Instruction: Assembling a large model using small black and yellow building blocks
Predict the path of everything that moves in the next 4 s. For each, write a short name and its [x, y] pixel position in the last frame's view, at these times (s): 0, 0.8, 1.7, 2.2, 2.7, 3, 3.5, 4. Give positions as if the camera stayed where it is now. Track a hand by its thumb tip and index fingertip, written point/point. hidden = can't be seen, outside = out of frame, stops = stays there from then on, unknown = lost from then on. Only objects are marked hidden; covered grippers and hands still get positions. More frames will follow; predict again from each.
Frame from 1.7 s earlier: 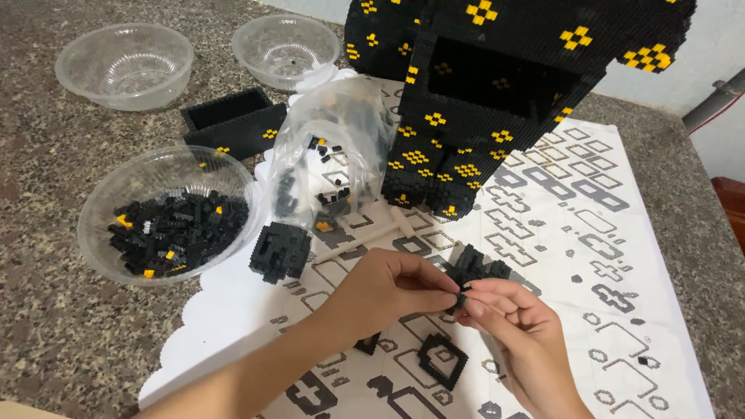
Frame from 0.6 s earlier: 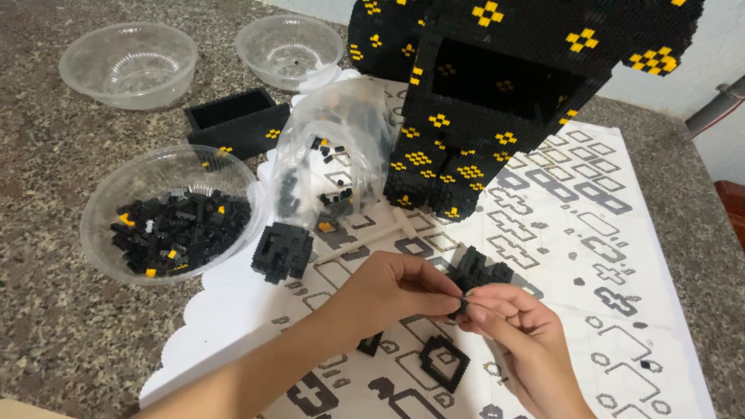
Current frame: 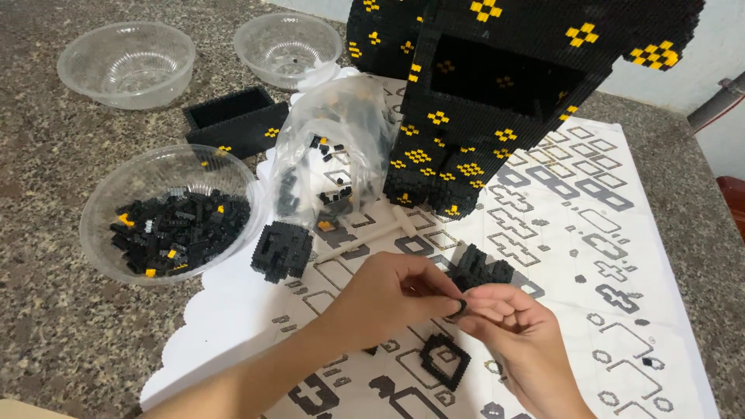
small black block assembly: [460, 307] [465, 314] [440, 314] stops
small white plastic mallet: [381, 234] [381, 234] [385, 229] [420, 275] [431, 310] [445, 295] [423, 291] [434, 249]
left hand: [457, 307]/[458, 302] [458, 306]/[473, 313] [375, 242]/[373, 228] [411, 272]/[416, 277] [426, 307]/[430, 307] [431, 291]/[443, 289] [414, 290]/[416, 288] [418, 249]/[433, 248]
right hand: [463, 324]/[468, 296] [462, 324]/[467, 291] [443, 326]/[434, 308] [449, 323]/[452, 319] [449, 328]/[463, 327] [448, 323]/[467, 328] [449, 325]/[470, 330] [445, 325]/[462, 327]

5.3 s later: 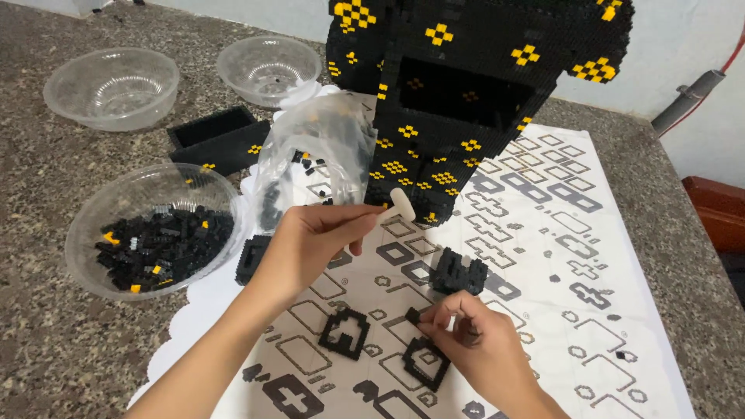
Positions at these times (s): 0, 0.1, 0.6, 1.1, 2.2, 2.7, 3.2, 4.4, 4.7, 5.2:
small white plastic mallet: [385, 215] [389, 220] [401, 307] [394, 294] [359, 252] stops
left hand: [370, 219]/[386, 210] [377, 225]/[392, 216] [398, 307]/[401, 308] [391, 292]/[395, 292] [241, 149]/[246, 135] [231, 145]/[237, 132] [237, 152]/[244, 137] [175, 182]/[196, 166] [188, 231]/[202, 204] [190, 205]/[207, 205]
right hand: [423, 329]/[444, 331] [425, 329]/[443, 330] [428, 326]/[440, 330] [427, 325]/[445, 328] [418, 331]/[410, 308] [424, 326]/[417, 303] [424, 331]/[418, 308] stops

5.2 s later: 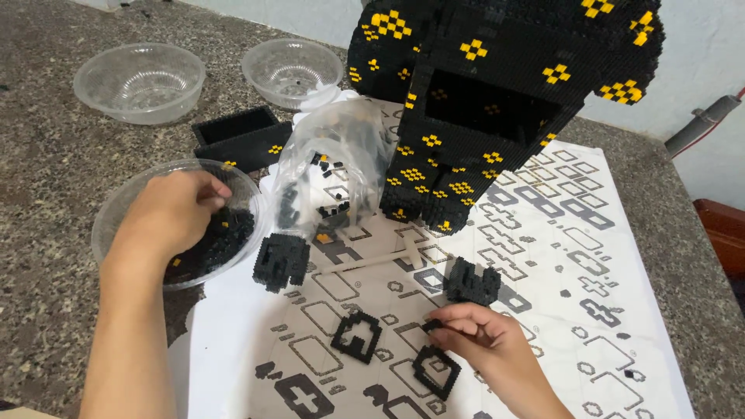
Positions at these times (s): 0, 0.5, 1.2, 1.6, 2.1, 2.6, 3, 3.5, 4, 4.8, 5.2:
small black block assembly: [431, 326] [431, 325] [431, 325] [431, 325] [433, 325] [434, 321] [433, 322] [433, 322] [432, 320] [450, 310] [452, 310]
tiny dark brick: hidden hidden hidden hidden hidden hidden [396, 230] [398, 237] [416, 262] [449, 306] [448, 307]
left hand: [211, 201]/[227, 202] [221, 211]/[235, 203] [237, 205]/[229, 213] [239, 161]/[237, 163] [377, 225]/[384, 219] [386, 242]/[400, 232] [383, 236]/[396, 228] [391, 243]/[402, 235] [399, 251]/[409, 248] [441, 315]/[446, 308] [438, 312]/[446, 309]
right hand: [440, 336]/[431, 319] [438, 335]/[430, 320] [439, 335]/[429, 320] [438, 334]/[429, 319] [445, 329]/[428, 313] [448, 322]/[431, 308] [447, 324]/[429, 309] [446, 325]/[430, 311] [444, 326]/[432, 313] [459, 318]/[450, 305] [460, 318]/[452, 305]

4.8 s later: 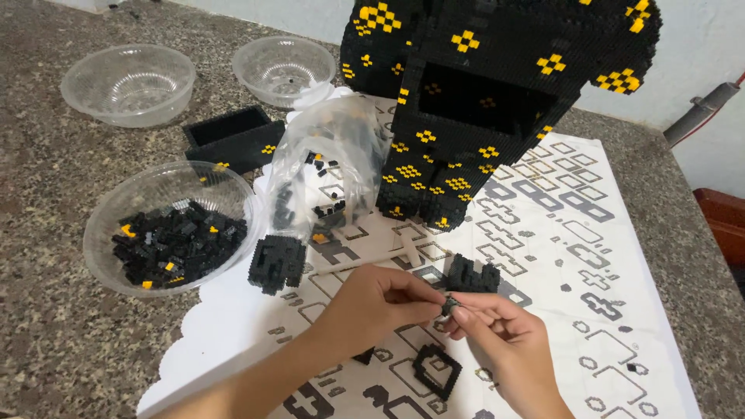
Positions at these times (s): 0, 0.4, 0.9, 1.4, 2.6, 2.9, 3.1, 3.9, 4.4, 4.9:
small black block assembly: [449, 306] [451, 306] [452, 306] [450, 306] [430, 314] stops
small white plastic mallet: [383, 257] [383, 257] [383, 257] [383, 257] [397, 251] [427, 290] [417, 309] [391, 211] [399, 230] [407, 302]
left hand: [439, 311]/[445, 304] [437, 308]/[445, 305] [438, 308]/[443, 307] [437, 306]/[443, 308] [389, 265]/[391, 261] [413, 287]/[425, 292] [412, 304]/[417, 312] [372, 221]/[382, 216] [388, 239]/[391, 248] [410, 306]/[388, 305]
right hand: [458, 314]/[449, 300] [460, 313]/[451, 300] [460, 313]/[453, 300] [460, 316]/[457, 301] [437, 325]/[433, 315] [442, 323]/[435, 317] [447, 323]/[436, 322] [442, 322]/[433, 304] stops

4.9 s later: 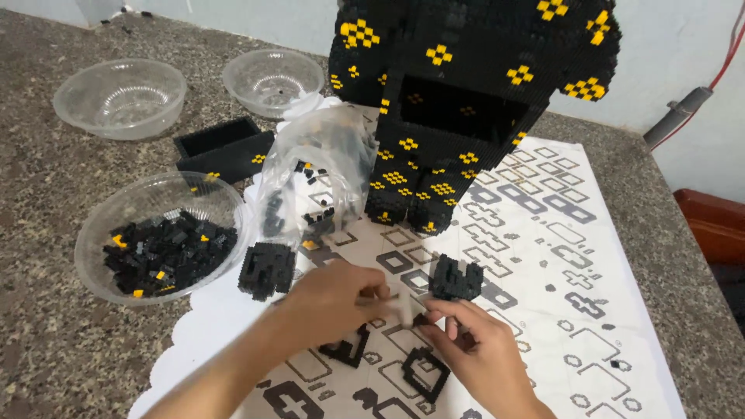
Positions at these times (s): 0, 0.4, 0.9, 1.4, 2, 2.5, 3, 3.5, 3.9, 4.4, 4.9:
small white plastic mallet: [392, 306] [411, 306] [400, 310] [406, 320] [410, 314] [375, 241] [379, 254] [373, 258] stops
left hand: [397, 311]/[377, 310] [409, 308]/[404, 316] [398, 314]/[392, 316] [410, 326]/[407, 323] [412, 317]/[411, 316] [356, 255]/[374, 241] [355, 267]/[375, 255] [353, 277]/[381, 266] [283, 231]/[317, 203] [159, 235]/[194, 209] [194, 223]/[205, 214]
right hand: [427, 329]/[422, 305] [423, 327]/[419, 310] [429, 328]/[424, 311] [437, 331]/[424, 305] [430, 330]/[422, 312] [418, 332]/[407, 315] [417, 333]/[412, 316] [422, 330]/[414, 310] [424, 329]/[419, 312] stops

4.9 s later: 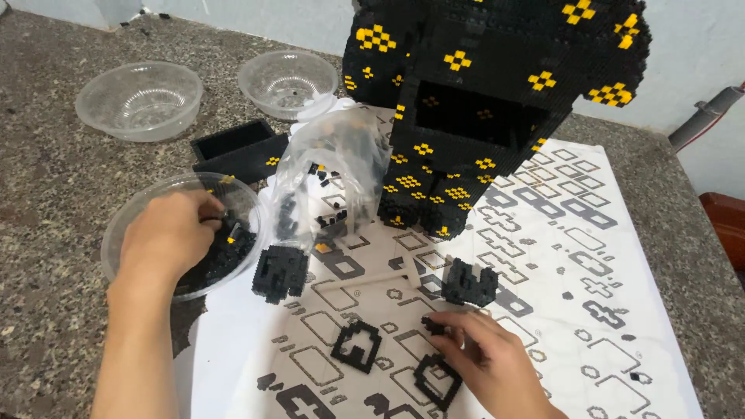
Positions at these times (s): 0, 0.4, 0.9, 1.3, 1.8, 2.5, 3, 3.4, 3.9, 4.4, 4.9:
tiny dark brick: hidden hidden hidden [258, 210] hidden hidden hidden [423, 286] [430, 307] stops
left hand: [210, 226]/[221, 217] [232, 215]/[240, 219] [237, 212]/[252, 212] [246, 219]/[250, 220] [318, 203]/[329, 192] [391, 259]/[398, 251] [401, 281]/[417, 267] [413, 294]/[423, 286] [422, 310]/[432, 305] stops
right hand: [436, 343]/[432, 323] [434, 346]/[431, 325] [434, 345]/[432, 325] [434, 345]/[430, 324] [436, 343]/[432, 322] [440, 336]/[429, 323] [447, 331]/[435, 314] stops

